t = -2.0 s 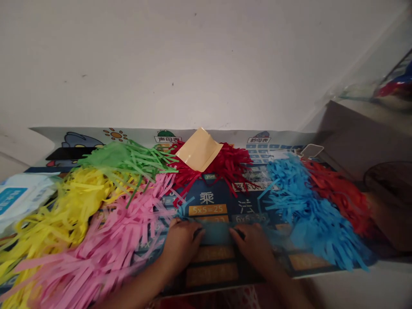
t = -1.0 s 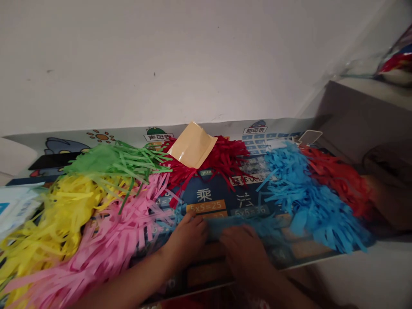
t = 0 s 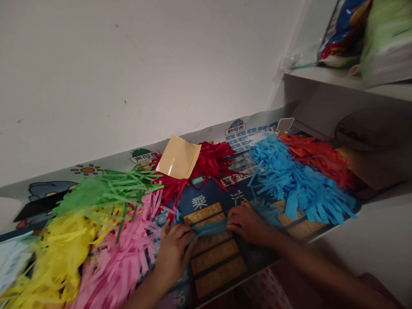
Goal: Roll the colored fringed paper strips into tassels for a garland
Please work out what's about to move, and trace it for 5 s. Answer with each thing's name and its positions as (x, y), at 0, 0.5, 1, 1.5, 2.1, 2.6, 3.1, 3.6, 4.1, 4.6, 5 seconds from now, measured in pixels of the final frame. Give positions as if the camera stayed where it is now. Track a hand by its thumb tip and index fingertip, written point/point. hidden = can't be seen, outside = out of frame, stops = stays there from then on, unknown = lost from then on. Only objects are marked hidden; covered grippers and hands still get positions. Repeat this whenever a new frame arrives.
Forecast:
blue fringed paper strip: (211, 228) (211, 229) (215, 227) (212, 226) (214, 224) (214, 224) (212, 226) (213, 221) (214, 245) (206, 270) (198, 271)
left hand: (193, 238)/(199, 238) (194, 229)/(194, 236) (205, 236)/(207, 238) (203, 231)/(206, 235) (199, 227)/(200, 230) (206, 232)/(209, 233) (200, 229)/(204, 230) (207, 228)/(210, 226) (204, 254)/(221, 249) (197, 269)/(204, 269) (188, 269)/(193, 269)
right hand: (227, 226)/(229, 229) (226, 221)/(232, 223) (225, 231)/(224, 233) (221, 227)/(220, 229) (226, 216)/(229, 217) (222, 222)/(221, 224) (221, 221)/(222, 220) (219, 222)/(220, 222) (217, 246)/(223, 257) (204, 271)/(210, 261) (202, 236)/(203, 237)

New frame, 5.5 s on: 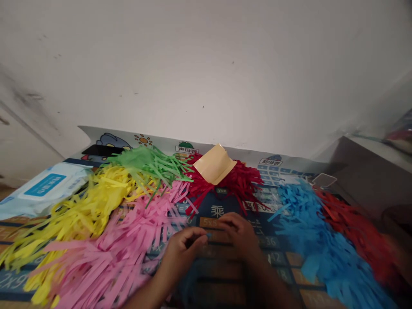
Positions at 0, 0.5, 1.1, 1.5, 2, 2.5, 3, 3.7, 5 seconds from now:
blue fringed paper strip: (198, 256) (209, 263) (206, 266) (204, 261) (206, 264) (205, 265) (204, 267) (203, 267) (217, 286)
left hand: (206, 237)/(207, 239) (215, 252)/(217, 253) (211, 258)/(217, 262) (214, 260)/(216, 257) (217, 261)/(218, 261) (216, 261)/(217, 263) (220, 262)/(219, 266) (220, 262)/(219, 268) (222, 291)/(222, 299)
right hand: (222, 222)/(218, 222) (220, 256)/(222, 248) (220, 259)/(218, 258) (223, 259)/(220, 259) (226, 261)/(223, 260) (226, 263)/(223, 262) (224, 263)/(221, 258) (223, 264)/(222, 268) (241, 287)/(240, 293)

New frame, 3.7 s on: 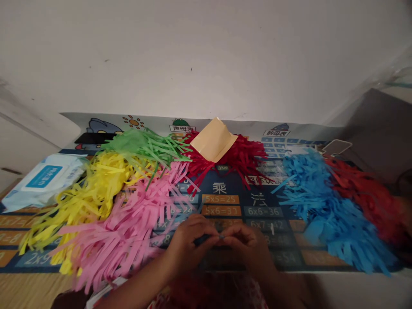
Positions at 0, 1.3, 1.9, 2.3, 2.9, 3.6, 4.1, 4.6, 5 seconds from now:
blue fringed paper strip: (203, 240) (218, 255) outside outside outside outside outside outside outside
left hand: (219, 236)/(219, 241) (222, 260)/(223, 266) (232, 306)/(223, 293) outside outside outside outside outside outside
right hand: (223, 237)/(222, 240) (242, 255)/(241, 259) (237, 302)/(235, 302) outside outside outside outside outside outside

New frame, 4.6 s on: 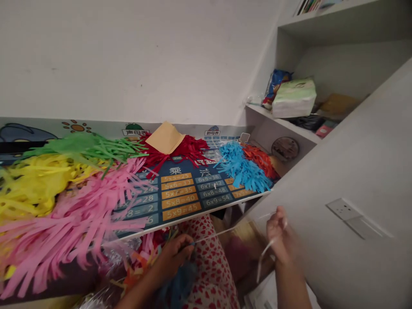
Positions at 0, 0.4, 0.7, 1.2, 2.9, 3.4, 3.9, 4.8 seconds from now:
blue fringed paper strip: (183, 275) (181, 273) (182, 271) (171, 253) hidden hidden hidden hidden
tan glossy sticker sheet: (165, 138) (165, 138) (165, 138) (165, 138) (165, 138) (179, 131) (218, 144) (218, 144)
thin white ribbon: (225, 231) (231, 237) (234, 253) (179, 232) hidden hidden hidden hidden
left hand: (196, 245)/(191, 251) (188, 249)/(186, 255) (187, 247)/(191, 248) (169, 231)/(169, 232) unknown
right hand: (285, 219)/(283, 212) (322, 217)/(321, 217) (260, 217)/(252, 220) (180, 234)/(175, 241) (189, 154)/(187, 150) (188, 120)/(189, 124) (185, 142)/(180, 140) (175, 145)/(176, 141)

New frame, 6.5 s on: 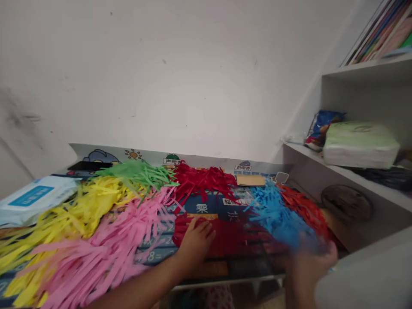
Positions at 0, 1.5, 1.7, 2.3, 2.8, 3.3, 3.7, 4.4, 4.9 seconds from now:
red fringed paper strip: (222, 237) (211, 239) (207, 239) (209, 240) (212, 233) (212, 234) (211, 230) stops
left hand: (212, 239)/(216, 233) (197, 238)/(197, 244) (197, 236)/(193, 243) (198, 231)/(193, 237) (203, 246)/(202, 243) (198, 239)/(202, 237) (197, 229)/(198, 235) (198, 230)/(199, 230) (203, 232)/(201, 232)

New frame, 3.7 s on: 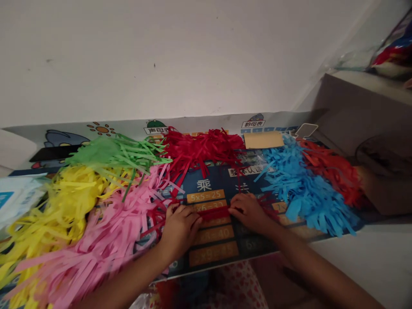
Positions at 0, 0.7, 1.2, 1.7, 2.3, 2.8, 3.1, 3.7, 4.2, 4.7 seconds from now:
red fringed paper strip: (214, 213) (214, 213) (213, 213) (212, 211) (213, 212) (210, 210) (208, 210) (212, 212) (216, 211) (228, 247)
left hand: (198, 217)/(200, 222) (199, 215)/(201, 214) (206, 217)/(204, 217) (196, 211)/(198, 216) (199, 214)/(206, 214) (203, 213)/(204, 217) (205, 214)/(206, 214) (196, 211)/(199, 212) (206, 216)/(212, 213) (223, 263)/(230, 254)
right hand: (229, 209)/(232, 214) (230, 207)/(229, 207) (218, 212)/(218, 211) (227, 208)/(230, 210) (224, 211)/(224, 211) (215, 214)/(215, 212) (213, 210)/(212, 210) (226, 211)/(228, 212) (223, 210)/(225, 211) (226, 247)/(225, 255)

